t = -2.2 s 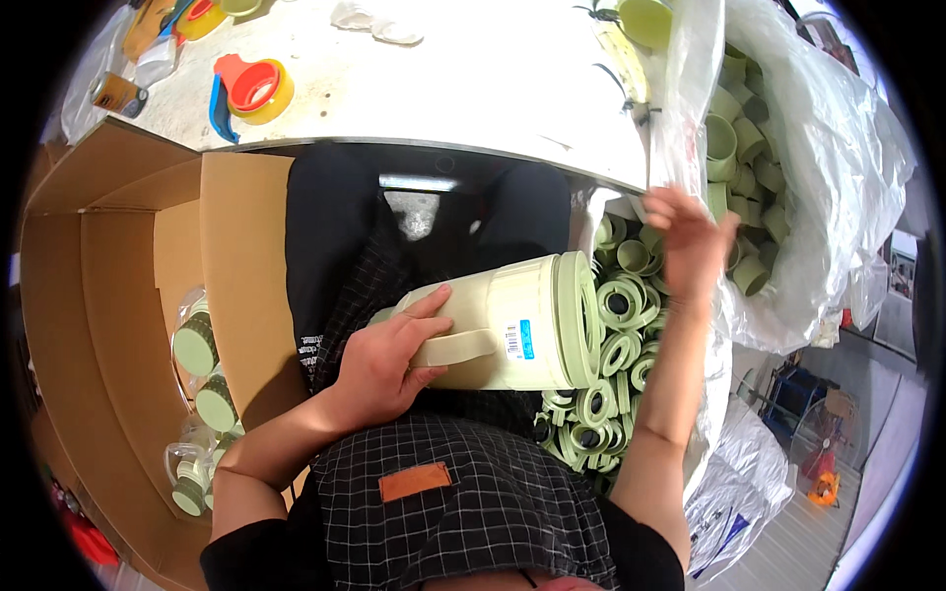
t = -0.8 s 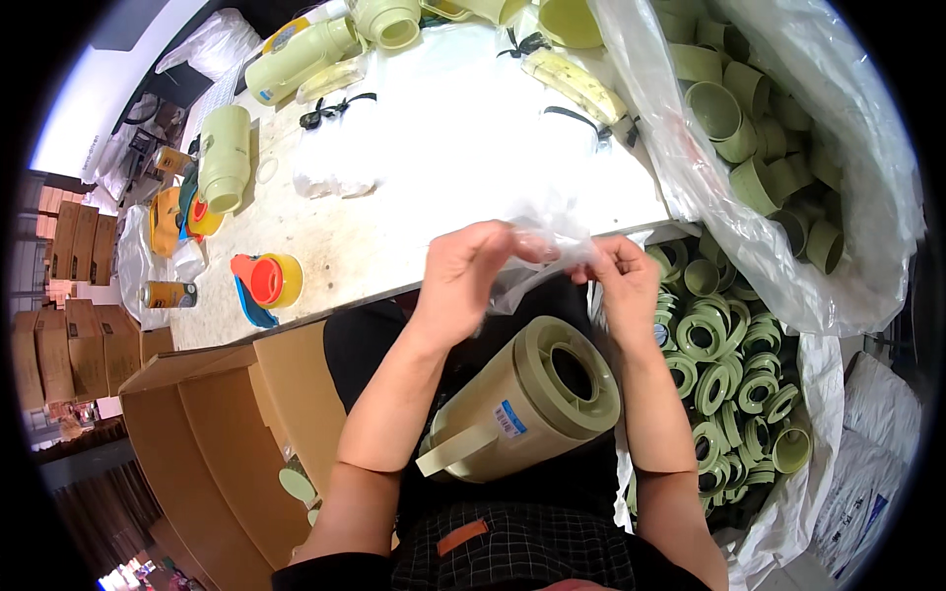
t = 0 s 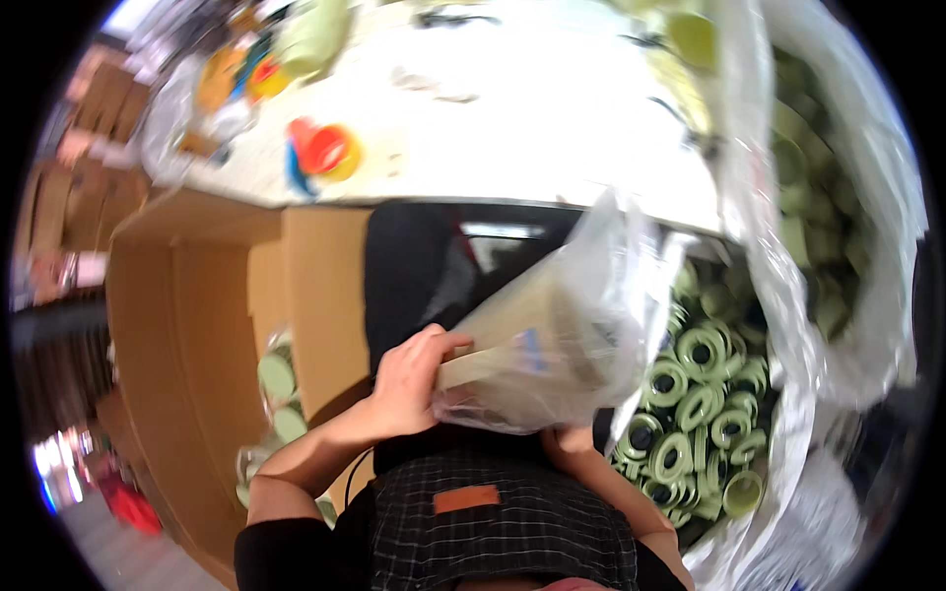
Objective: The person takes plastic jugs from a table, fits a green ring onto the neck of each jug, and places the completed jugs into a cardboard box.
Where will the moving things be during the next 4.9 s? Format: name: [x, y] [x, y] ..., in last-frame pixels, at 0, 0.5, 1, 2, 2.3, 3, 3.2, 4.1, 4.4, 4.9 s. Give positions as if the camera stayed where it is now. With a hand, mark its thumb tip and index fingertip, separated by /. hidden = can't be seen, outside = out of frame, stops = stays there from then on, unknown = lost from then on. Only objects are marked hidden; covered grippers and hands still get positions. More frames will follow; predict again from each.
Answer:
pale green plastic jug: [529, 347] [233, 314] [313, 302] [274, 287] stops
pale green plastic jug: [312, 35] [312, 35] [312, 35] [478, 286] [479, 256] [434, 270] [506, 317] [534, 338] [542, 352] [542, 348]
green cup-shaped cap: hidden hidden hidden hidden [729, 256] [549, 415] [503, 406] [467, 396] hidden hidden
green plastic ring: hidden hidden hidden hidden hidden hidden [713, 353] [641, 328] [615, 329] [611, 306]
clear plastic bag: [569, 318] [240, 300] [318, 293] hidden hidden hidden hidden hidden hidden [277, 307]
left hand: [476, 390]/[470, 336] [207, 324]/[225, 311] [291, 305]/[282, 304] [410, 266]/[420, 250] [392, 249]/[413, 237] [446, 264]/[418, 263] [527, 341]/[571, 257] [473, 340]/[484, 312] [471, 354]/[496, 323] [509, 397]/[504, 343]
right hand: [539, 406]/[543, 377] [384, 459]/[343, 414] [401, 135]/[422, 109] [783, 247]/[797, 236] [763, 259]/[754, 236] [604, 361]/[609, 336] [696, 348]/[720, 344] [636, 344]/[653, 319] [598, 406]/[613, 335] [609, 338]/[615, 305]

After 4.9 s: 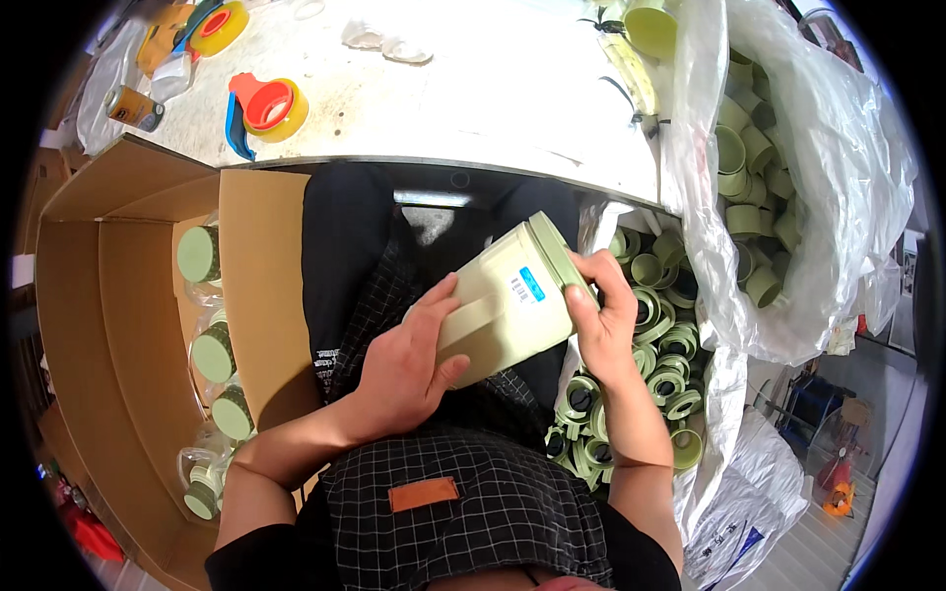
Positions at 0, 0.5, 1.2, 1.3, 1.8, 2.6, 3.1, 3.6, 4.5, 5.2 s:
pale green plastic jug: [495, 307] [485, 309] [521, 270] [530, 258] [534, 271] [437, 290] [191, 416] [200, 436] hidden hidden
pale green plastic jug: outside outside outside outside outside outside outside outside outside [266, 22]
green plastic ring: [563, 263] [545, 271] [561, 260] [569, 253] [571, 251] [498, 223] hidden hidden hidden hidden
clear plastic bag: hidden hidden [528, 136] [527, 134] [590, 168] [481, 224] [204, 404] [209, 425] hidden hidden
left hand: [466, 360]/[458, 303] [430, 330]/[434, 296] [534, 113]/[525, 111] [534, 111]/[524, 114] [590, 169]/[587, 181] [378, 352]/[359, 304] [209, 443]/[220, 436] [200, 429]/[178, 438] outside [393, 62]/[379, 27]
right hand: [565, 293]/[567, 261] [542, 325]/[546, 278] [562, 312]/[560, 256] [604, 285]/[570, 249] [600, 190]/[602, 178] [455, 368]/[450, 335] [335, 435]/[280, 397] [429, 222]/[421, 187] outside [655, 24]/[666, 42]

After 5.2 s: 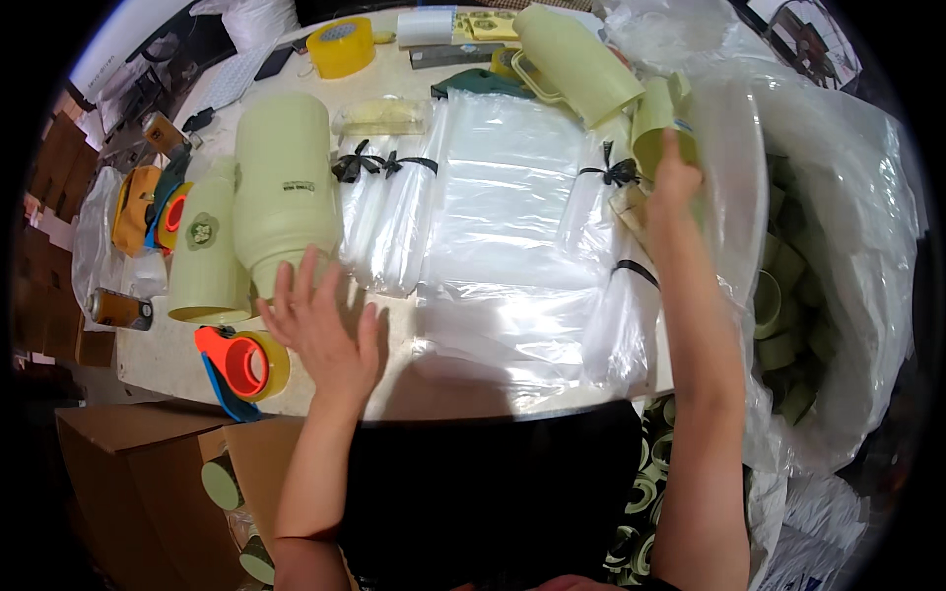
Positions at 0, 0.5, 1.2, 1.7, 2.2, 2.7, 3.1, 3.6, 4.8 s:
pale green plastic jug: [664, 130] [599, 235] [474, 507] [506, 497] outside [545, 541] [521, 524] [525, 557] outside
green cup-shaped cap: hidden hidden [768, 302] [691, 535] outside outside outside outside hidden
green plastic ring: hidden hidden hidden hidden hidden hidden [638, 407] [602, 497] [592, 576]
left hand: [370, 304]/[339, 262] [360, 362]/[320, 330] [368, 499]/[376, 497] [374, 488]/[396, 484] [315, 529]/[354, 506] [495, 550]/[485, 471] [458, 564]/[443, 517] [462, 567]/[465, 532] outside/[477, 579]
right hand: [664, 134]/[677, 151] [713, 250]/[691, 248] [731, 337]/[742, 321] [699, 490]/[659, 460] outside/[621, 582] [640, 448]/[649, 440] [629, 425]/[643, 412] [614, 492]/[631, 476] outside/[622, 552]

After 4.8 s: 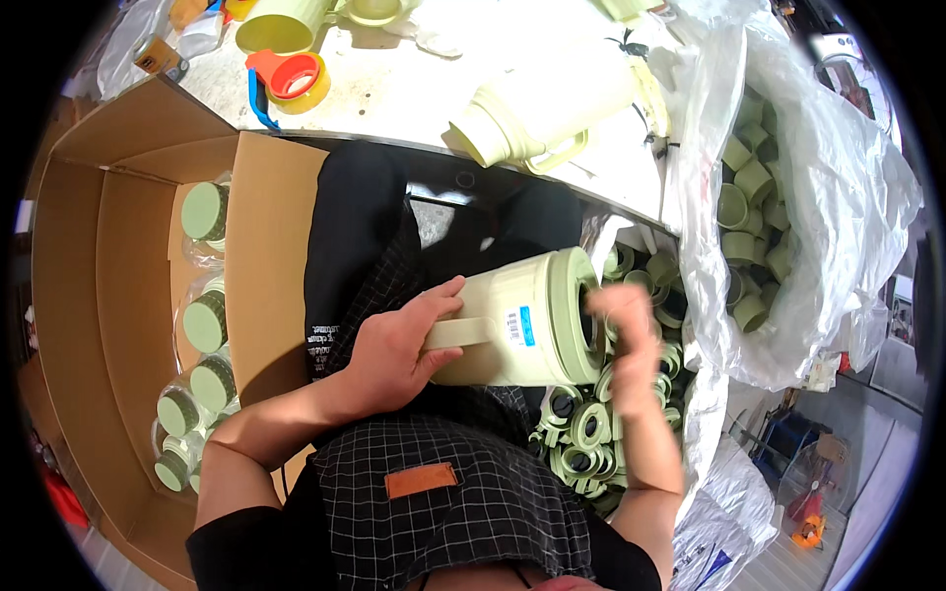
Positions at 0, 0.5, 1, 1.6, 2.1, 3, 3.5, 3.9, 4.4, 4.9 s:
pale green plastic jug: [503, 322] [501, 332] [512, 313] [528, 285] [528, 281] [302, 236] [199, 365] [175, 368] stops
pale green plastic jug: [372, 9] [372, 9] [372, 9] [372, 9] [372, 9] [372, 9] [372, 9] outside [493, 324] [497, 249]
pale green plastic jug: [544, 106] [544, 106] [679, 62] [662, 45] stops
green cup-shaped cap: hidden [403, 318] hidden hidden hidden hidden [190, 363] [169, 365] stops
green cup-shaped cap: hidden hidden hidden hidden hidden hidden hidden hidden [752, 250] [718, 249]
green plastic ring: [576, 315] [576, 333] [578, 312] [575, 288] [572, 274] [259, 140] hidden hidden hidden hidden
clear plastic bag: hidden hidden hidden [533, 133] [569, 176] [298, 180] [203, 357] [175, 352] stops
left hand: [452, 348]/[455, 302] [449, 367]/[460, 316] [461, 349]/[473, 296] [535, 96]/[528, 105] [559, 172]/[559, 187] [295, 353]/[272, 326] [215, 400]/[224, 402] [215, 330]/[200, 314] [386, 291]/[383, 254] [356, 252]/[367, 237]
right hand: [630, 359]/[607, 291] [626, 121]/[642, 110] [677, 129]/[671, 126] [560, 240]/[545, 221] [580, 206]/[587, 192] [371, 369]/[352, 311] [328, 260]/[326, 214] outside/[402, 19] [715, 241]/[732, 248] [708, 262]/[734, 268]

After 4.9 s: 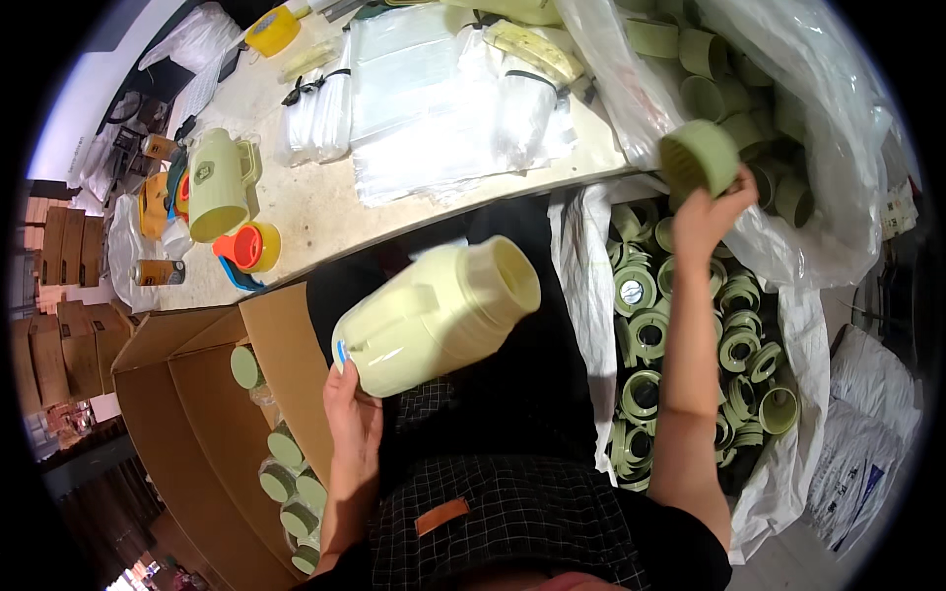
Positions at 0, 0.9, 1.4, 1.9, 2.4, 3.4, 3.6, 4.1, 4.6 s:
pale green plastic jug: [436, 315] [472, 349] [490, 342] [472, 369] [478, 352] [473, 357] [473, 356] [484, 345] [484, 345]
green cup-shaped cap: [698, 158] hidden hidden hidden hidden [408, 414] stops
green plastic ring: hidden hidden [636, 259] [511, 342] [501, 306] [507, 304] [508, 300] [517, 295] [517, 295]
clear plastic bag: hidden hidden hidden hidden hidden hidden [465, 168] [515, 183] [515, 200]
left hand: [347, 362]/[356, 343] [438, 356]/[446, 300] [436, 393]/[432, 340] [429, 392]/[427, 352] [456, 403]/[433, 352] [442, 174]/[432, 165] [454, 143]/[449, 149] [491, 165]/[502, 182] [466, 229]/[457, 212]
right hand: [700, 179]/[734, 166] [618, 313]/[621, 304] [633, 295]/[642, 269] [525, 411]/[514, 338] [504, 335]/[510, 285] [511, 353]/[504, 284] [515, 351]/[503, 283] [513, 189]/[519, 182] [612, 218]/[606, 217]

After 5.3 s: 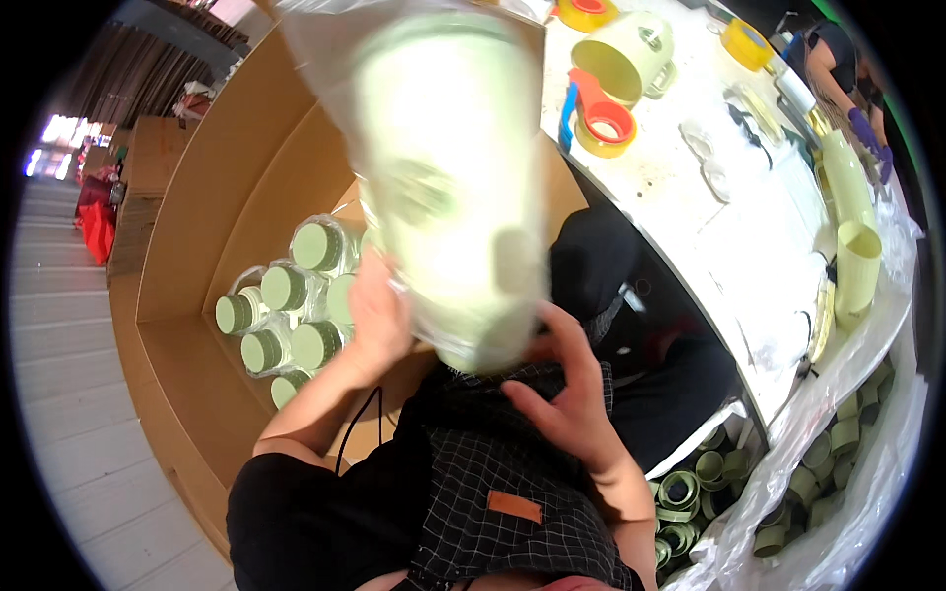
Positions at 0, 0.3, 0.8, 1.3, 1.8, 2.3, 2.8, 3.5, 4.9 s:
pale green plastic jug: [451, 192] [360, 195] [381, 203] stops
pale green plastic jug: [625, 58] [625, 58] [625, 58] [652, 53] [743, 182] [721, 359] [682, 408] [654, 410] [654, 433]
green cup-shaped cap: [476, 343] [336, 177] [366, 195] stops
green cup-shaped cap: hidden hidden hidden [799, 488] [771, 446] [737, 439] [603, 407] [565, 403] hidden
clear plastic bag: [436, 163] [371, 200] stops
left hand: [423, 284]/[421, 258] [355, 227]/[362, 238] [592, 108]/[583, 90] [676, 52]/[669, 63] [660, 104]/[673, 109] [638, 232]/[647, 238] [657, 372]/[701, 328] [648, 373]/[657, 356] [612, 414]/[638, 385]
right hand: [508, 389]/[538, 315] [497, 380]/[497, 331] [581, 360]/[589, 338] [800, 484]/[801, 497] [782, 470]/[786, 456] [730, 458]/[762, 423] [660, 463]/[666, 465] [686, 463]/[694, 457] [790, 524]/[797, 442]

